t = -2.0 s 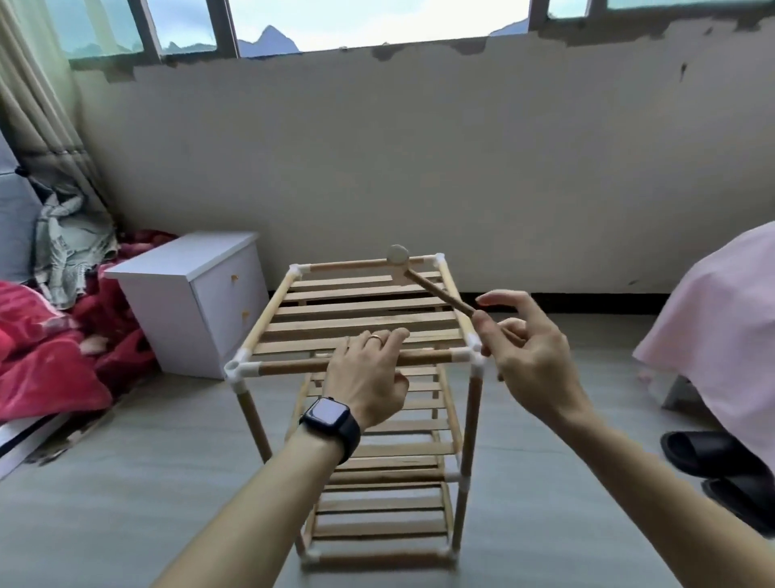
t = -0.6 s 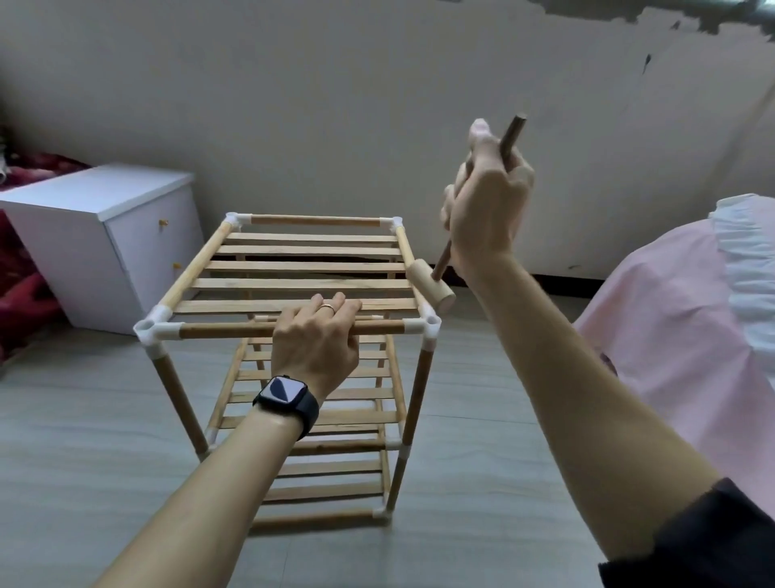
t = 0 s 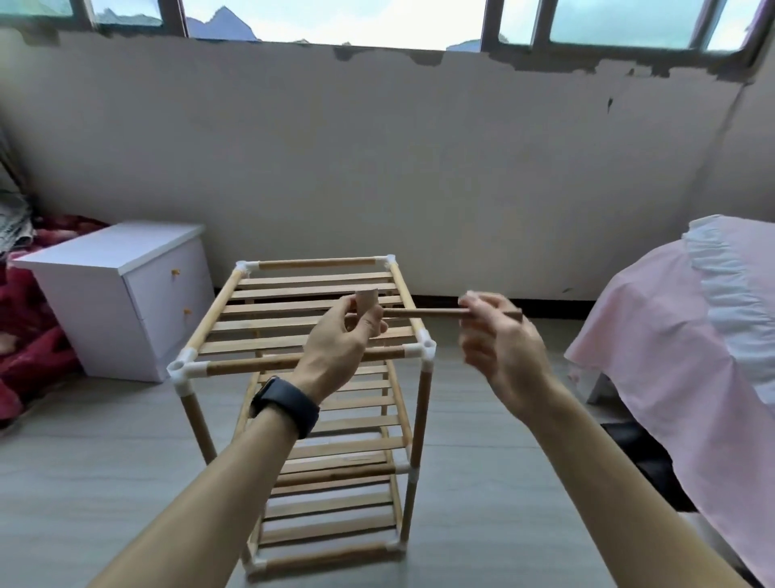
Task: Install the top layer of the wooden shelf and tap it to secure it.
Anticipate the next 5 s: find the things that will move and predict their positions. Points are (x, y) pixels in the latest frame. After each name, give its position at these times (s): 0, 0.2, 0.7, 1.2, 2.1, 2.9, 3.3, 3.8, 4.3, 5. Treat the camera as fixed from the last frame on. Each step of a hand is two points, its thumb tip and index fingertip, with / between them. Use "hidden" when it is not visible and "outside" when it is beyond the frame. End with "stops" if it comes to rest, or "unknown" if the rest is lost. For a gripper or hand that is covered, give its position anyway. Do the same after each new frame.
wooden slatted shelf rack: (317, 388) (317, 388) (323, 385) (321, 389) (321, 388) (321, 389) (321, 403) (288, 426) (313, 416) (318, 414)
wooden mallet handle: (448, 313) (463, 351) (487, 360) (503, 311) (514, 310) (484, 371) (440, 315) (324, 322) (475, 357) (506, 335)
cylindrical wooden mallet head: (367, 306) (404, 306) (428, 329) (450, 268) (472, 246) (431, 331) (411, 268) (279, 280) (423, 318) (479, 340)
left hand: (382, 308)/(378, 303) (413, 313)/(413, 301) (402, 340)/(393, 344) (397, 344)/(384, 353) (401, 343)/(388, 350) (402, 344)/(391, 347) (343, 362)/(343, 389) (279, 341)/(277, 350) (347, 334)/(340, 355) (343, 331)/(338, 356)
right hand: (468, 297)/(459, 310) (488, 364)/(474, 376) (514, 372)/(530, 389) (537, 334)/(542, 361) (524, 356)/(535, 377) (506, 380)/(522, 405) (452, 331)/(443, 358) (344, 334)/(341, 363) (499, 369)/(502, 403) (526, 361)/(538, 386)

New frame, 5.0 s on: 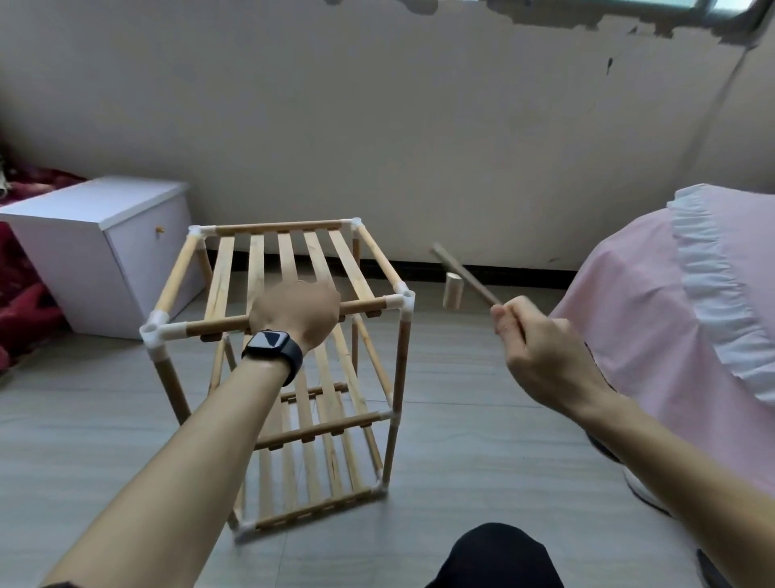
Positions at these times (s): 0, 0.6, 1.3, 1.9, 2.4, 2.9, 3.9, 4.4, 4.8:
wooden slatted shelf rack: (297, 358) (276, 353) (257, 349) stops
wooden mallet handle: (478, 286) (405, 316) (518, 347) (504, 404) (467, 397) (468, 398) (517, 336) (512, 293) (495, 297)
cylindrical wooden mallet head: (453, 291) hidden hidden hidden hidden hidden (535, 344) (560, 297) (546, 284)
left hand: (324, 283)/(319, 307) (297, 279)/(304, 279) (495, 283)/(488, 272) (517, 374)/(516, 377) (495, 402)/(491, 388) (495, 403)/(491, 388) (532, 339)/(527, 346) (512, 288)/(512, 303) (497, 283)/(486, 308)
right hand: (496, 310)/(505, 334) (413, 332)/(413, 354) (538, 372)/(526, 394) (527, 418)/(525, 427) (559, 373)/(571, 372) (560, 382)/(567, 379) (544, 339)/(544, 338) (569, 292)/(558, 274) (553, 273)/(536, 253)

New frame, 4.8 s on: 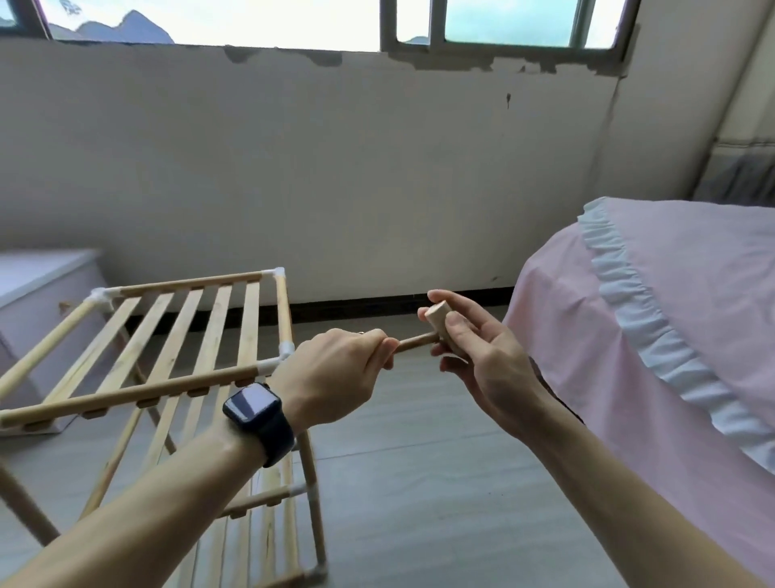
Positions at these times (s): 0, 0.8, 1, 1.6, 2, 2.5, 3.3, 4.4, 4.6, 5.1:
wooden slatted shelf rack: (176, 418) (176, 418) (176, 418) (176, 418) (176, 418) (176, 418) (205, 419) (208, 413) (206, 413) (209, 426)
wooden mallet handle: (394, 348) (393, 339) (401, 344) (403, 369) (372, 386) (338, 351) (316, 348) (290, 358) (287, 336) (309, 321)
cylindrical wooden mallet head: (444, 326) (448, 318) (451, 330) (461, 365) (437, 389) (381, 292) (284, 331) (258, 343) (255, 302) (285, 280)
left hand: (391, 334)/(389, 360) (399, 320)/(386, 351) (405, 328)/(380, 348) (402, 370)/(356, 383) (384, 385)/(339, 386) (317, 399)/(320, 374) (214, 352)/(228, 346) (196, 357)/(213, 347) (195, 356)/(212, 347) (200, 370)/(224, 358)
right hand: (450, 314)/(430, 295) (446, 304)/(429, 293) (445, 315)/(430, 310) (459, 331)/(444, 351) (422, 350)/(414, 376) (333, 324)/(322, 350) (310, 346)/(309, 357) (294, 341)/(299, 368) (290, 335)/(291, 364) (317, 315)/(311, 347)

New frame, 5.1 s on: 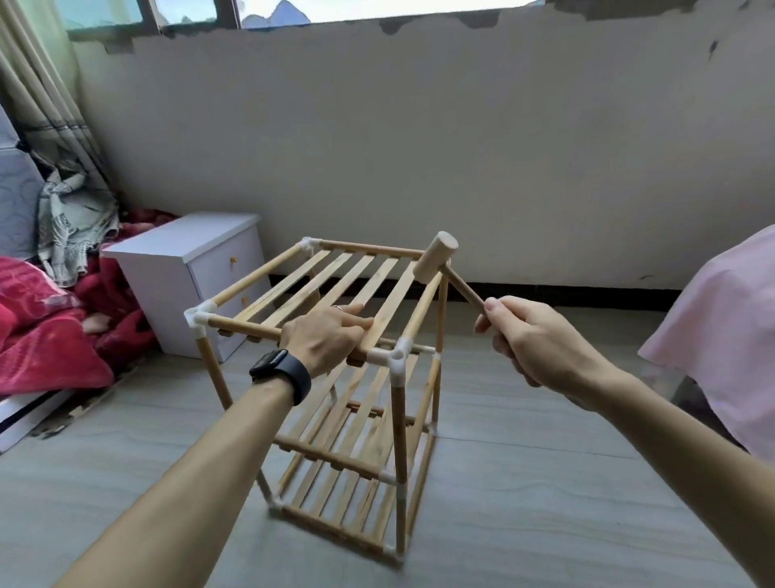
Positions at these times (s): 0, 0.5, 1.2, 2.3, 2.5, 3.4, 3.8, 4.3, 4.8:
wooden slatted shelf rack: (337, 382) (362, 377) (358, 384) (356, 385) (354, 385) (364, 366) (375, 405) stops
wooden mallet handle: (478, 303) (540, 313) (580, 274) (544, 384) (538, 354) (524, 410) (559, 501) (534, 526) (537, 517)
cylindrical wooden mallet head: (436, 257) (490, 286) (520, 213) (453, 302) (435, 303) outside outside outside (484, 569)
left hand: (361, 334)/(377, 326) (424, 295)/(423, 290) (440, 310)/(429, 323) (440, 308)/(430, 315) (442, 309)/(429, 320) (495, 314)/(492, 300) outside/(456, 578) outside (481, 581)/outside
right hand: (488, 298)/(478, 330) (549, 322)/(537, 310) (594, 294)/(597, 329) (553, 355)/(571, 394) (558, 350)/(565, 390) (541, 415)/(545, 435) (565, 521)/(558, 513) (528, 522)/(529, 525) (529, 514)/(528, 521)

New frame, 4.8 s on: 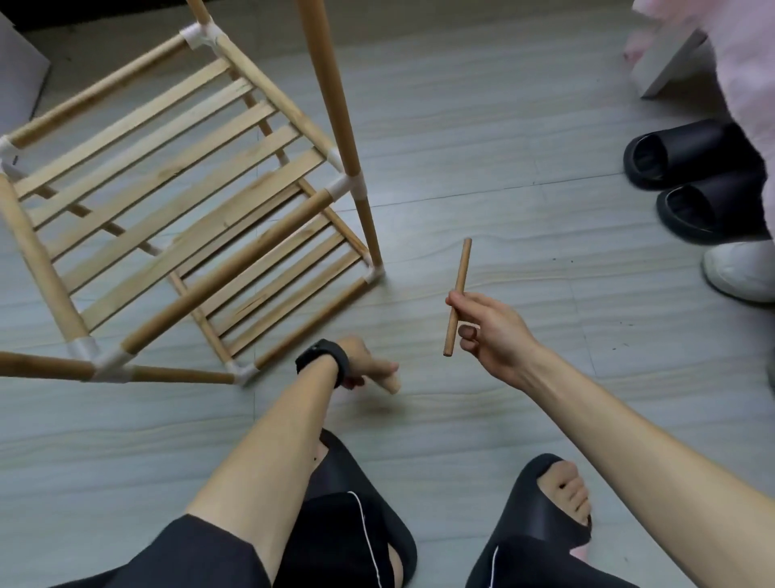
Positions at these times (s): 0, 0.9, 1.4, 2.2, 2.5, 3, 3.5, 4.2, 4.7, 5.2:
wooden slatted shelf rack: (182, 206) (182, 206) (182, 206) (135, 138) (129, 133) (135, 138) (134, 146) (115, 132) (223, 145) (417, 148)
wooden mallet handle: (458, 297) (689, 181) hidden hidden hidden hidden hidden outside outside (280, 182)
cylindrical wooden mallet head: (385, 379) (526, 250) hidden hidden hidden hidden hidden hidden hidden hidden
left hand: (397, 365)/(373, 375) (423, 138)/(466, 199) outside/(474, 32) outside outside outside outside outside unknown
right hand: (447, 296)/(446, 305) (623, 171)/(641, 176) unknown

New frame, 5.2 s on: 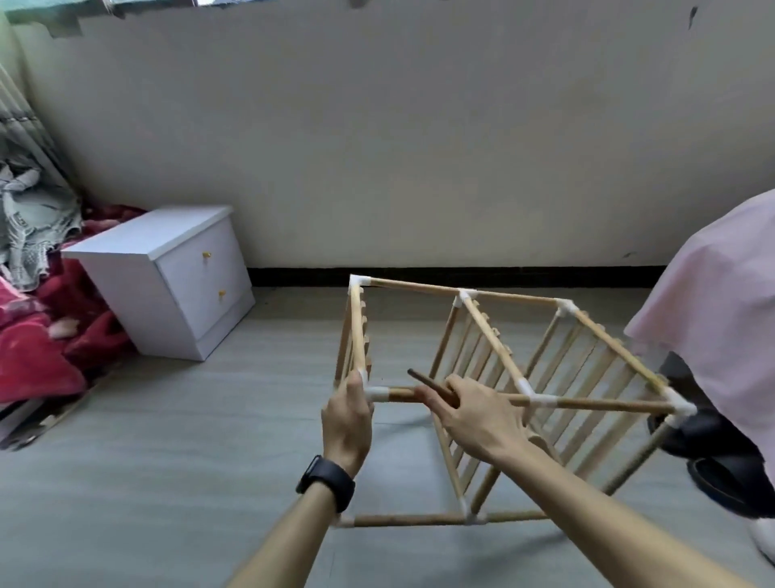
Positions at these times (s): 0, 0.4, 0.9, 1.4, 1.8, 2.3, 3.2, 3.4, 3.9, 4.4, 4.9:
wooden slatted shelf rack: (496, 394) (465, 409) (455, 409) (448, 420) (447, 415) (447, 417) (448, 413) stops
wooden mallet handle: (460, 401) (440, 425) (444, 384) (391, 469) (379, 470) (388, 462) (373, 456) (373, 465) (375, 461) (370, 462) (362, 407)
cylindrical wooden mallet head: (533, 443) (469, 432) (394, 419) (333, 467) (328, 437) (331, 431) (318, 425) (318, 442) (324, 433) (316, 442) (313, 422)
left hand: (354, 369)/(376, 404) (334, 431)/(344, 459) (346, 473)/(342, 471) (335, 468)/(336, 460) (333, 467)/(333, 458) (334, 468)/(332, 456) (334, 470)/(334, 462) (334, 468)/(335, 462) stops
right hand: (418, 383)/(446, 406) (415, 414)/(419, 439) (432, 373)/(423, 388) (389, 439)/(367, 462) (382, 474)/(367, 452) (401, 473)/(403, 486) (384, 460)/(398, 488) (380, 471)/(396, 494) (383, 465)/(398, 490) (380, 469)/(395, 490) (364, 403)/(367, 400)

